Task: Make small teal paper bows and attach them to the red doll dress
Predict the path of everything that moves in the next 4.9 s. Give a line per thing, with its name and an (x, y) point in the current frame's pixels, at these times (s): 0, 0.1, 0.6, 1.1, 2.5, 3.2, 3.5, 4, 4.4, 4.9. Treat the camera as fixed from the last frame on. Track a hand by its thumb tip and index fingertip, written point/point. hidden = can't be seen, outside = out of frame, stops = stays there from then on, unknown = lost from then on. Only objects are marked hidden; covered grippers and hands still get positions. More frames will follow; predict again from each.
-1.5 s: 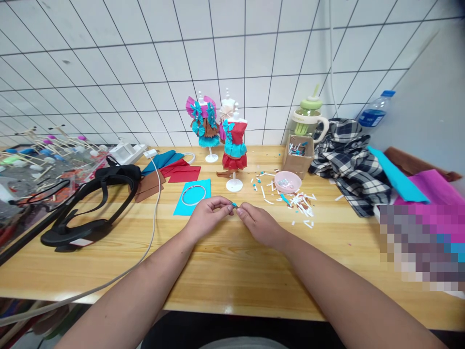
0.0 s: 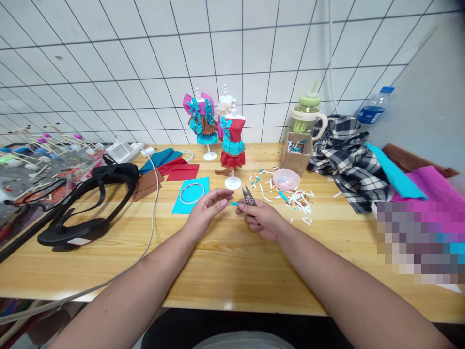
black thread snips: (248, 197) (249, 198) (251, 196) (249, 198) (237, 202) (276, 203) stops
left hand: (230, 202)/(233, 197) (233, 203)/(232, 205) (234, 204)/(231, 210) (236, 210)/(235, 209) (235, 203)/(232, 204) (236, 208)/(235, 203) (238, 211)/(236, 208) (239, 211)/(238, 208) (239, 214)/(238, 211) (237, 207)/(234, 205)
right hand: (237, 206)/(238, 204) (237, 206)/(237, 205) (237, 206)/(238, 204) (238, 207)/(238, 207) (238, 202)/(242, 216) (241, 204)/(241, 201) (238, 207)/(237, 205) (240, 206)/(238, 202) (242, 210)/(239, 209) (238, 207)/(240, 208)

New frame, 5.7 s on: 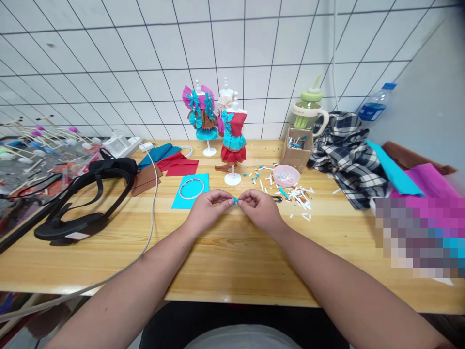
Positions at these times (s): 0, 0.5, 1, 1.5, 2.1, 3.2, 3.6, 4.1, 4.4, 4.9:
small teal paper bow: (235, 200) (236, 201) (236, 201) (234, 195) (235, 200) (237, 207) (234, 210) (235, 204) stops
left hand: (237, 201)/(234, 201) (238, 201)/(234, 203) (240, 207)/(236, 207) (237, 202)/(233, 203) (238, 205)/(232, 207) (239, 213)/(237, 214) (238, 214)/(235, 217) (240, 209)/(235, 211) (239, 211)/(235, 211) (236, 200)/(232, 202)

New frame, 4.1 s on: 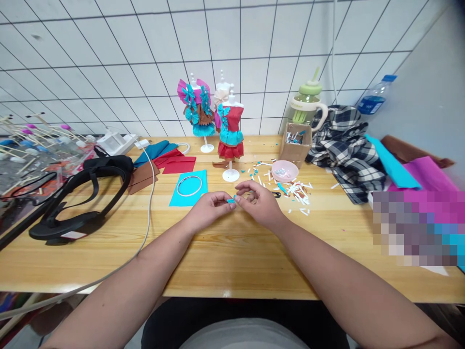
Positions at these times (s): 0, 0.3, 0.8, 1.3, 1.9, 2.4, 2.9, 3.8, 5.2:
left hand: (238, 205)/(233, 208) (237, 207)/(233, 208) (234, 196)/(230, 198) (233, 193)/(231, 193) (230, 192)/(228, 193) (239, 205)/(231, 190) (237, 199)/(233, 200) (234, 200)/(231, 201) (238, 201)/(236, 205)

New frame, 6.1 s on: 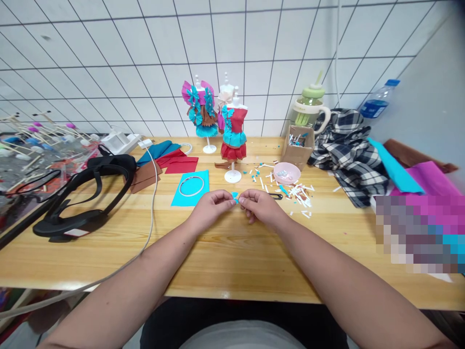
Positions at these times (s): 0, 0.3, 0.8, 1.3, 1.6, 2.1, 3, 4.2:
small teal paper bow: (235, 198) (236, 197) (236, 198) (238, 202) (238, 200) (241, 204) stops
thin white tape roll: (192, 185) (192, 185) (192, 185) (192, 185) (192, 185) (192, 185) (195, 179) (226, 192)
left hand: (239, 202)/(233, 205) (239, 202)/(234, 205) (239, 205)/(233, 207) (239, 207)/(236, 209) (238, 204)/(235, 206) (223, 195)/(224, 196) (195, 185)/(195, 186) (234, 205)/(239, 206)
right hand: (237, 201)/(240, 203) (236, 203)/(237, 202) (236, 206)/(237, 206) (244, 208)/(241, 208) (236, 204)/(239, 204) (243, 207)/(242, 206) (248, 198)/(243, 195) (239, 202)/(238, 192)

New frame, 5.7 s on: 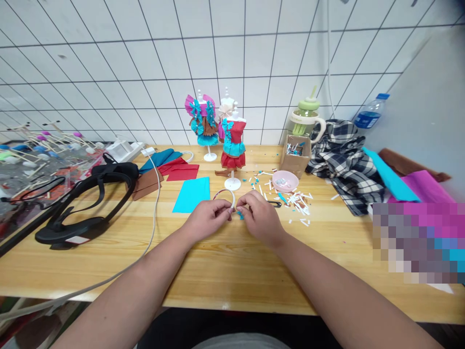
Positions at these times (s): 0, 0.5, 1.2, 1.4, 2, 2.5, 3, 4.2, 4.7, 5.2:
thin white tape roll: (224, 202) (218, 189) (196, 195) stops
left hand: (231, 211)/(233, 218) (213, 193)/(217, 200) (229, 201)/(231, 205) (237, 209)/(236, 211) (236, 210)/(236, 213) (235, 206)/(240, 204) (237, 209)/(238, 208) (227, 206)/(230, 208) (230, 206)/(232, 209) (232, 210)/(234, 214)
right hand: (240, 207)/(238, 209) (245, 204)/(241, 207) (243, 206)/(241, 208) (241, 208)/(240, 210) (244, 206)/(242, 206) (242, 204)/(239, 204) (241, 207)/(238, 207) (235, 211)/(228, 206) (236, 211)/(230, 207) (239, 210)/(237, 211)

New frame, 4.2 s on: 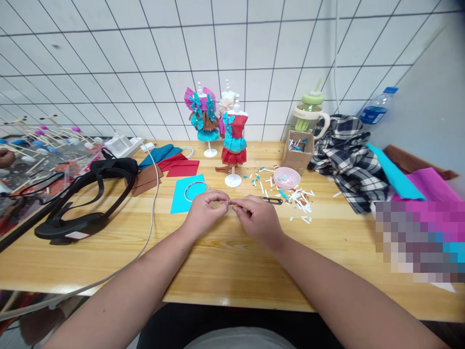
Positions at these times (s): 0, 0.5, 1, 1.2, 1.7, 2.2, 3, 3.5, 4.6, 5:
left hand: (227, 202)/(230, 204) (230, 202)/(232, 206) (233, 207)/(234, 211) (235, 206)/(237, 208) (235, 204)/(236, 206) (233, 205)/(236, 206) (235, 204)/(237, 206) (235, 204)/(237, 206) (237, 211)/(240, 209) (232, 202)/(235, 200)
right hand: (236, 208)/(228, 203) (237, 207)/(230, 203) (239, 207)/(238, 207) (241, 202)/(241, 204) (264, 186)/(263, 184) (268, 184)/(262, 179) (240, 204)/(237, 202) (243, 200)/(240, 197) (241, 208)/(241, 210) (247, 205)/(243, 180)

